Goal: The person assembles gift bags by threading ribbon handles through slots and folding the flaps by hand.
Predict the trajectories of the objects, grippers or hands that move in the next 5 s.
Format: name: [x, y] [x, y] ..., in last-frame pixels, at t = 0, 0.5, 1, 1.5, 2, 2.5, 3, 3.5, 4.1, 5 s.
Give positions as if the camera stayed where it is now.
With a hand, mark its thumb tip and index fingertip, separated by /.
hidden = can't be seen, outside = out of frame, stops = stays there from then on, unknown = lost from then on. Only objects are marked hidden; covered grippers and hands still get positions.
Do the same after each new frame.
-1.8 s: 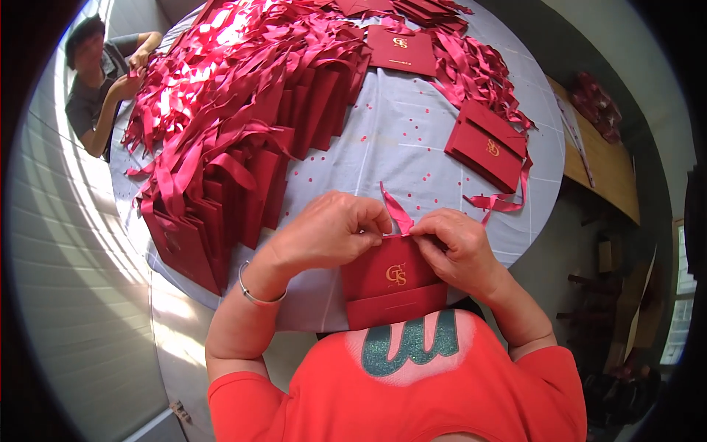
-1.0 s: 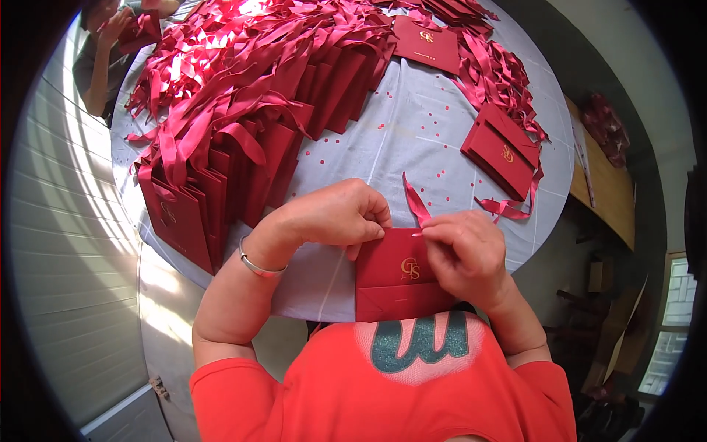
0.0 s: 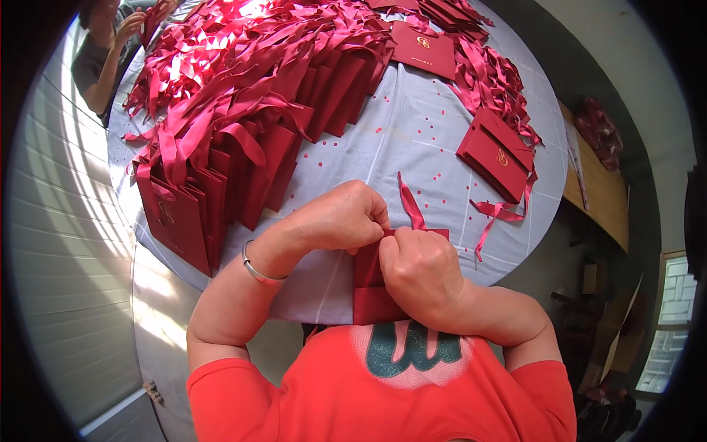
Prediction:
red paper gift bag with gold logo: [376, 283] [405, 290] [412, 288] [415, 286] [406, 286] [411, 283] [411, 283] [414, 285] [412, 285] [406, 287]
pink satin ribbon handle: [410, 204] [412, 202] [422, 280] [415, 291] [398, 291] [393, 217] [405, 220] [411, 225] [413, 208] [414, 230]
left hand: [378, 234]/[382, 237] [383, 243]/[384, 249] [387, 249]/[385, 243] [385, 255]/[398, 252] [370, 263]/[382, 263] [374, 264]/[377, 257] [376, 263]/[380, 253] [385, 254]/[388, 239] stops
right hand: [394, 255]/[399, 257] [394, 261]/[404, 252] [393, 236]/[382, 230] [386, 252]/[365, 238] [375, 244]/[362, 219] [400, 164]/[409, 149] [433, 176]/[433, 163] [434, 229]/[435, 230] [427, 220]/[431, 231] [433, 218]/[438, 227]

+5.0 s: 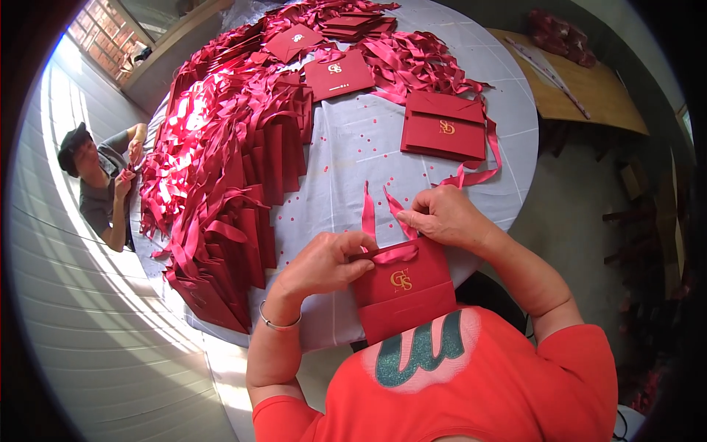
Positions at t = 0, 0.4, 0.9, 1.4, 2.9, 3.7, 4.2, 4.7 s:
red paper gift bag with gold logo: [403, 287] [405, 294] [407, 292] [408, 290] [363, 300] stops
left hand: [369, 265]/[372, 251] [365, 260]/[372, 253] [366, 262]/[373, 252] [369, 266]/[374, 253] [348, 259]/[356, 245] unknown
right hand: [402, 216]/[417, 221] [388, 265]/[391, 253] [393, 255]/[397, 249] [403, 236]/[422, 240] [411, 202]/[402, 202] [418, 214]/[415, 207] [419, 211]/[407, 202] [435, 211]/[421, 204]

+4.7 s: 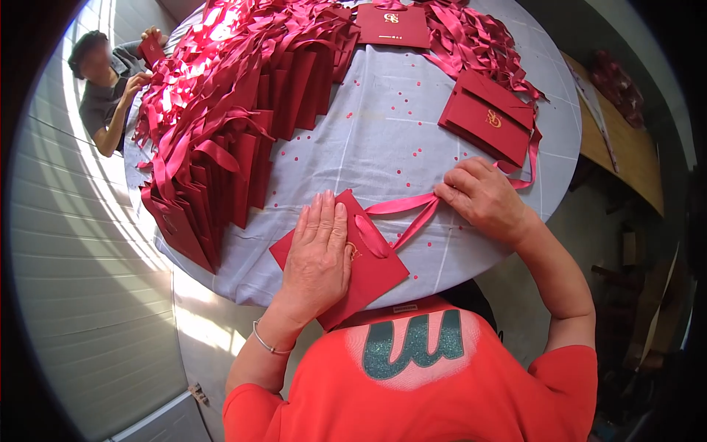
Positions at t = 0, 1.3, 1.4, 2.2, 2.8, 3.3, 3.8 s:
pink satin ribbon handle: [402, 217] [402, 204] [403, 205] [403, 212] [403, 208] [401, 205] [399, 203]
right hand: [455, 201]/[443, 189] [369, 234]/[378, 234] [369, 235]/[379, 234] [442, 199]/[439, 192] [442, 195]/[437, 185] [443, 180]/[440, 170] [444, 175]/[435, 164]

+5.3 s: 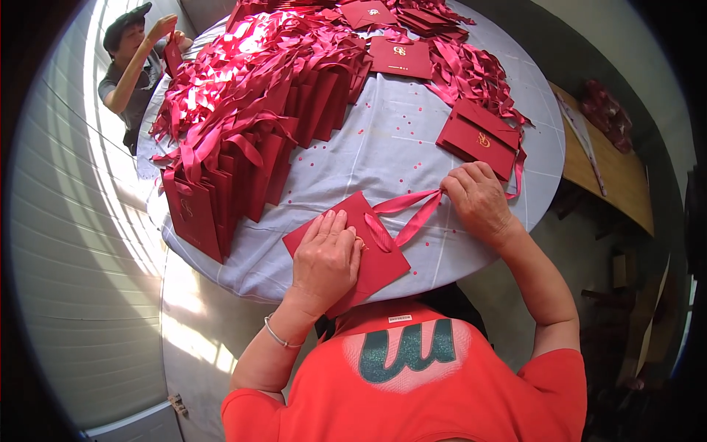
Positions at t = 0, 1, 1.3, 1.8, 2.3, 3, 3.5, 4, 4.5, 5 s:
red paper gift bag with gold logo: [360, 256] [390, 233] [383, 228] [390, 233] [391, 245] [388, 245] [387, 246] [386, 249] [383, 248] [390, 248]
pink satin ribbon handle: [410, 212] [418, 141] [381, 157] stops
pink satin ribbon handle: [483, 209] [483, 209] [483, 209] [476, 203] [417, 195] [404, 202] hidden hidden hidden [403, 193]
left hand: [357, 240]/[350, 231] [345, 257]/[352, 228] [326, 233]/[309, 194] [385, 203]/[389, 185] [388, 209]/[380, 191] [387, 202]/[390, 194] [387, 199]/[390, 192] [387, 201]/[389, 196] [384, 202]/[389, 198] [399, 208]/[391, 196]
right hand: [452, 194]/[450, 185] [443, 101]/[448, 87] [461, 155]/[450, 142] [478, 227]/[478, 218] [422, 203]/[425, 199] [408, 209]/[413, 204] [405, 211]/[409, 209] [399, 211]/[403, 207] [399, 212]/[405, 210] [411, 196]/[410, 191]

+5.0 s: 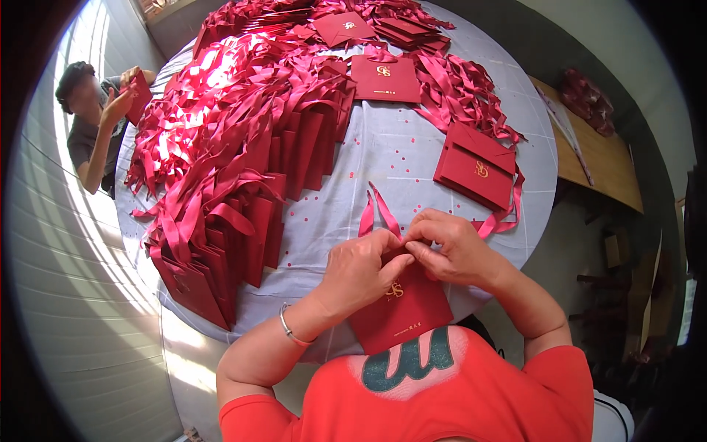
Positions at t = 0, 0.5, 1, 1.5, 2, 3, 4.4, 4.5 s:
pink satin ribbon handle: [407, 245] [444, 268] [444, 271] [454, 261] [451, 258] [457, 263] [405, 258] [401, 254]
left hand: [402, 257]/[393, 245] [412, 269]/[402, 259] [411, 269]/[403, 262] [414, 267]/[403, 260] [412, 266]/[401, 257] [404, 263]/[395, 253] [364, 268]/[376, 262] [364, 270]/[375, 265]
right hand: [414, 246]/[413, 240] [407, 255]/[417, 255] [401, 259]/[412, 260] [385, 182]/[394, 189] [381, 200]/[392, 202] [463, 258]/[459, 250] [419, 258]/[411, 248] [416, 256]/[409, 244]

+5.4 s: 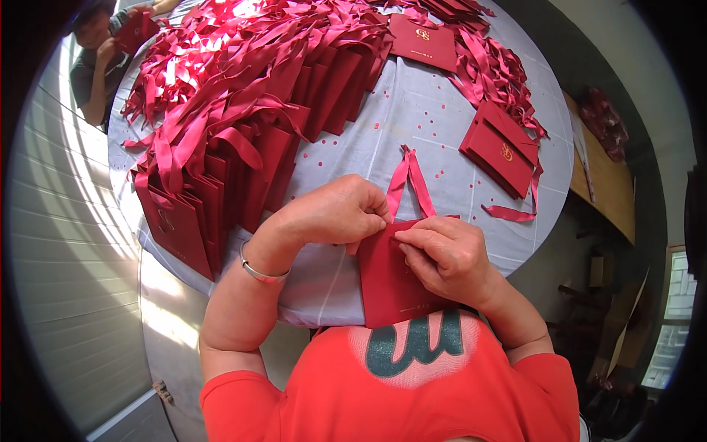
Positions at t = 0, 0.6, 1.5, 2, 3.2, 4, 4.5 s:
red paper gift bag with gold logo: [400, 276] [400, 276] [395, 280] [415, 281] [417, 272] [456, 102] [433, 45]
pink satin ribbon handle: [410, 181] [410, 181] [410, 181] [410, 181] [410, 181] [487, 54] [446, 21]
pink satin ribbon handle: [395, 238] [397, 235] [391, 229] [420, 278] [418, 216] [484, 69] [443, 26]
left hand: [382, 224]/[381, 230] [381, 225]/[383, 232] [379, 226]/[384, 231] [381, 251]/[378, 239] [380, 220]/[371, 212] [365, 157]/[365, 152] [376, 176]/[370, 163]
right hand: [405, 244]/[406, 236] [403, 241]/[406, 234] [395, 242]/[407, 241] [391, 225]/[382, 217] [443, 178]/[445, 170] [500, 102]/[492, 76] [454, 31]/[471, 23]

